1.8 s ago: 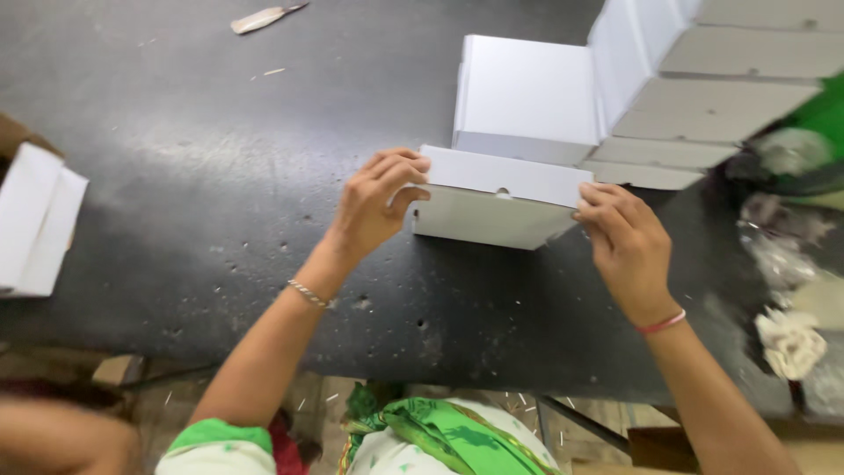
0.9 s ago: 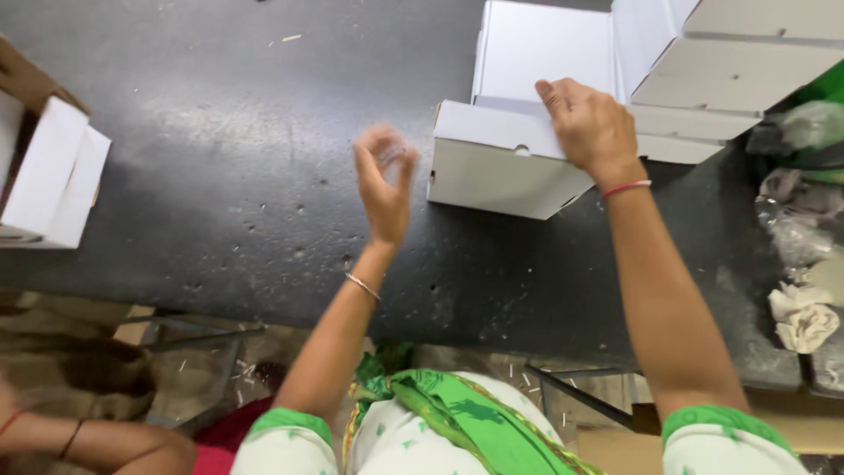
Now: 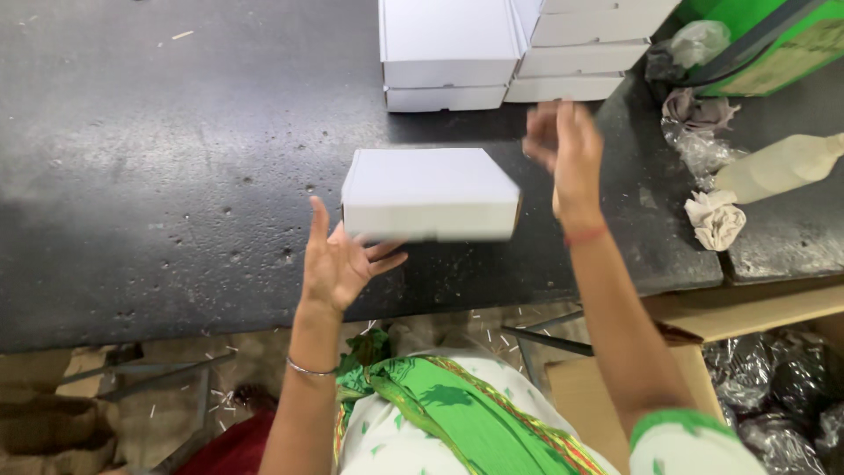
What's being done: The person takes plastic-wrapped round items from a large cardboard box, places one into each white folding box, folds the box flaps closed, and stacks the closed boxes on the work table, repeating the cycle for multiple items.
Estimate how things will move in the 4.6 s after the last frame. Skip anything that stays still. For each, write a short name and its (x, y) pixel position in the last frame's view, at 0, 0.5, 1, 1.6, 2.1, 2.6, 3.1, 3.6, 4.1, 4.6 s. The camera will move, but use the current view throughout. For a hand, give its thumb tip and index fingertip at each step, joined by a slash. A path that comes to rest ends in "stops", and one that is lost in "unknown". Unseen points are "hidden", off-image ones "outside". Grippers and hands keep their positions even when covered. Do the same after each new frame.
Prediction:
white folding box: (429, 195) (429, 221) (418, 63) outside outside stops
white folding box: hidden hidden hidden hidden outside outside outside outside (483, 258) (577, 212)
white folding box: outside outside outside outside outside outside outside outside (419, 208) (320, 168)
left hand: (323, 207)/(377, 206) (361, 258)/(376, 232) (352, 109)/(359, 81) outside outside outside (45, 211)/(4, 218) (62, 250)/outside (481, 296)/(475, 274) (397, 268)/(405, 227)
right hand: (558, 111)/(531, 120) (514, 220)/(510, 224) (508, 290)/(499, 280) (536, 276)/(525, 266) (493, 244)/(486, 237) (478, 269)/(472, 260) (478, 319)/(465, 302) (476, 340)/(459, 320) (499, 256)/(483, 248) (640, 200)/(631, 205)

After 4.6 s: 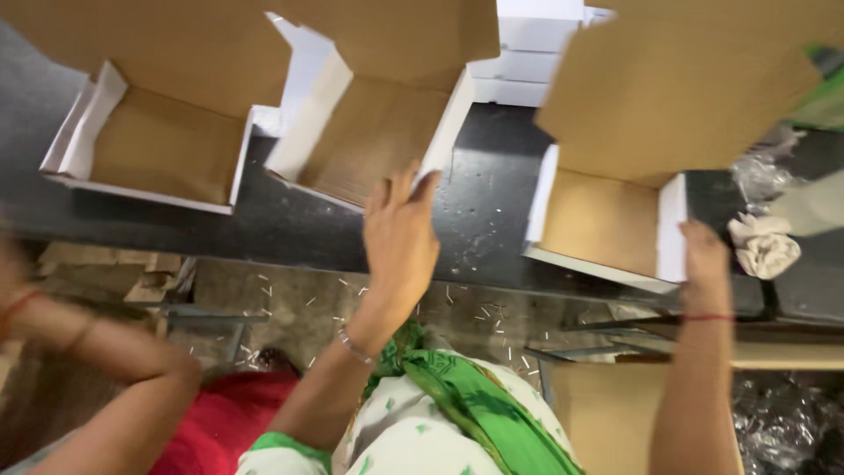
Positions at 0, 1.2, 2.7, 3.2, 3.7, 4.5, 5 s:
white folding box: (376, 132) (470, 170) stops
white folding box: (161, 142) (72, 109) hidden hidden hidden (351, 150) (351, 150)
plastic-wrapped black round item: hidden hidden outside outside outside (544, 246) (646, 215)
plastic-wrapped black round item: hidden hidden hidden hidden outside (486, 258) (472, 122)
left hand: (424, 219)/(437, 183) (147, 110)/(144, 111) unknown
right hand: (681, 215)/(672, 222) (702, 310)/(706, 304) outside outside outside (605, 236)/(597, 228) (681, 210)/(706, 206)

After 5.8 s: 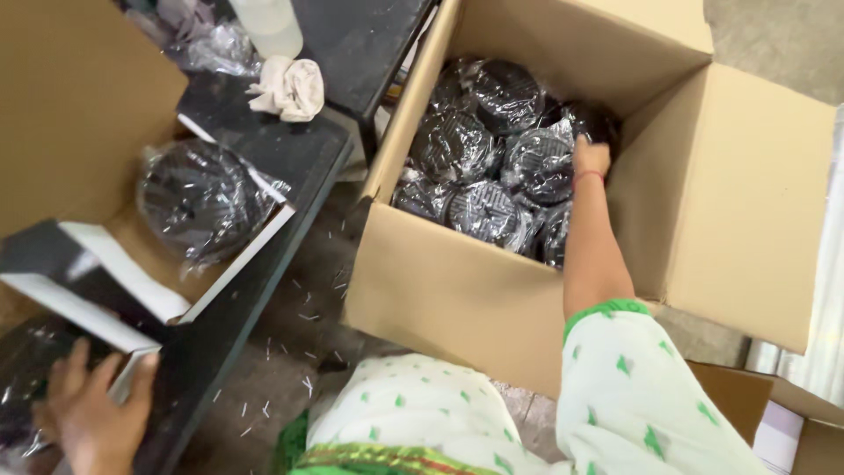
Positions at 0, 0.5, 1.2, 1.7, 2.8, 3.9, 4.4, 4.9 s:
plastic-wrapped black round item: (543, 165) (542, 156) (186, 294) outside outside outside stops
plastic-wrapped black round item: hidden hidden (203, 337) outside outside outside outside hidden
left hand: (151, 366)/(125, 362) (106, 393)/(82, 380) (133, 335)/(167, 308) outside outside outside outside outside
right hand: (570, 120)/(581, 132) (555, 142)/(561, 136) (237, 232)/(217, 227) outside outside outside (81, 398)/(70, 389) (139, 302)/(133, 278)

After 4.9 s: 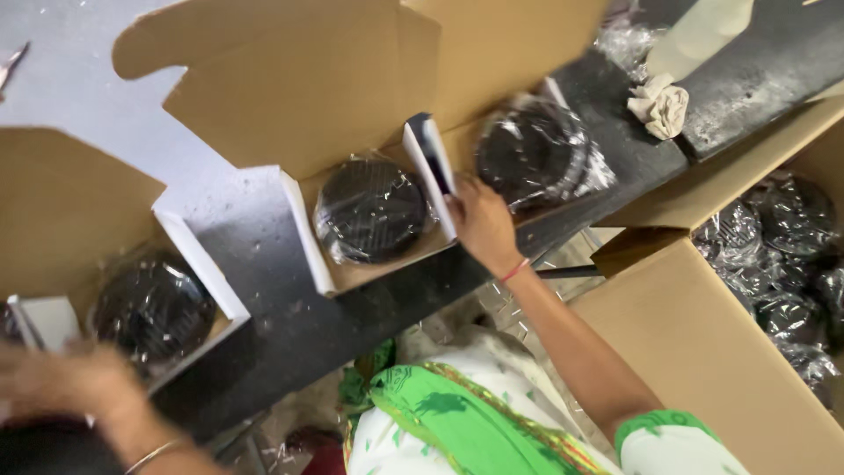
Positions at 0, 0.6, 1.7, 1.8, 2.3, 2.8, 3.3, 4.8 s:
white folding box: (508, 152) (513, 168) (530, 164) (533, 167) (532, 184) (535, 168) (539, 92) (552, 89)
white folding box: (369, 211) (322, 236) stops
left hand: (98, 318)/(12, 319) (433, 229)/(407, 198) (484, 84)/(466, 43) (490, 123)/(475, 64) (490, 245)/(485, 194) (494, 230)/(483, 181) (482, 61)/(458, 44) (487, 96)/(479, 27)
right hand: (449, 201)/(454, 181) (462, 224)/(455, 186) (621, 62)/(644, 34) (620, 108)/(635, 69) (605, 231)/(595, 180) (604, 223)/(605, 172) (645, 48)/(658, 25) (635, 101)/(677, 13)

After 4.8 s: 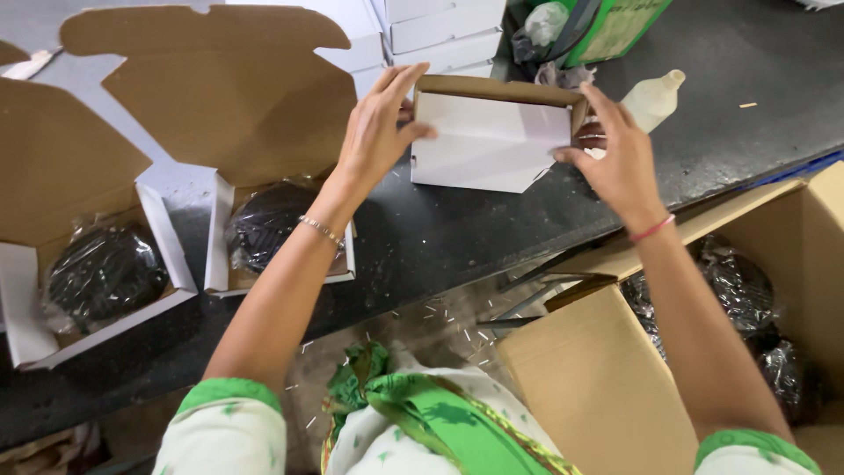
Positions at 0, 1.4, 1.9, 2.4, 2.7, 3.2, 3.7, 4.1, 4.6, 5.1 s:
white folding box: (491, 135) (458, 58) outside hidden hidden hidden hidden hidden (296, 12) (296, 12)
white folding box: (277, 227) (323, 303) (334, 307) (347, 231) (357, 226) (347, 228) (347, 228) (343, 216) (329, 155) (326, 144)
plastic-wrapped black round item: (270, 227) (328, 309) (339, 313) (347, 236) (341, 237) (341, 237) hidden hidden hidden hidden
left hand: (428, 128)/(422, 72) (390, 357)/(394, 347) (404, 365)/(408, 358) (421, 285)/(423, 264) (222, 138)/(157, 125) (257, 229)/(261, 199) (323, 313)/(298, 275) (286, 263)/(255, 224) (244, 148)/(225, 136) (221, 103)/(222, 105)
right hand: (555, 152)/(582, 85) (484, 40)/outside (309, 23)/outside (452, 50)/(445, 35) (418, 110)/(420, 80) (411, 179)/(397, 159) (424, 275)/(406, 225) (421, 211)/(406, 184) (408, 106)/(394, 83) (387, 85)/(390, 76)

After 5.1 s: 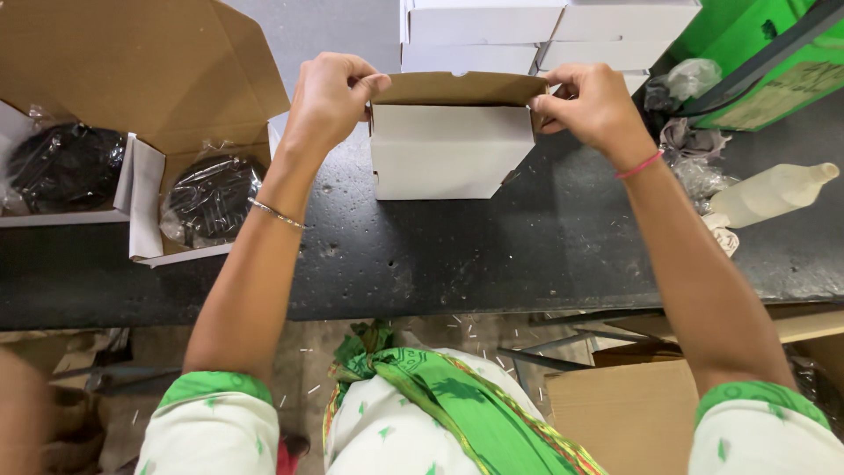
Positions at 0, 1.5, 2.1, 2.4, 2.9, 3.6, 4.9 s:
white folding box: (451, 139) (454, 147) (456, 145) (454, 146) (449, 141) (447, 146) outside
left hand: (383, 76)/(380, 78) (378, 135)/(372, 98) (391, 166)/(373, 103) (387, 158)/(374, 113) (379, 153)/(376, 142) (405, 156)/(383, 95) (343, 182)/(289, 139)
right hand: (537, 101)/(540, 93) (524, 159)/(539, 105) (525, 156)/(539, 109) (527, 157)/(537, 114) (529, 148)/(527, 133) (496, 249)/(489, 236) (481, 288)/(471, 276)

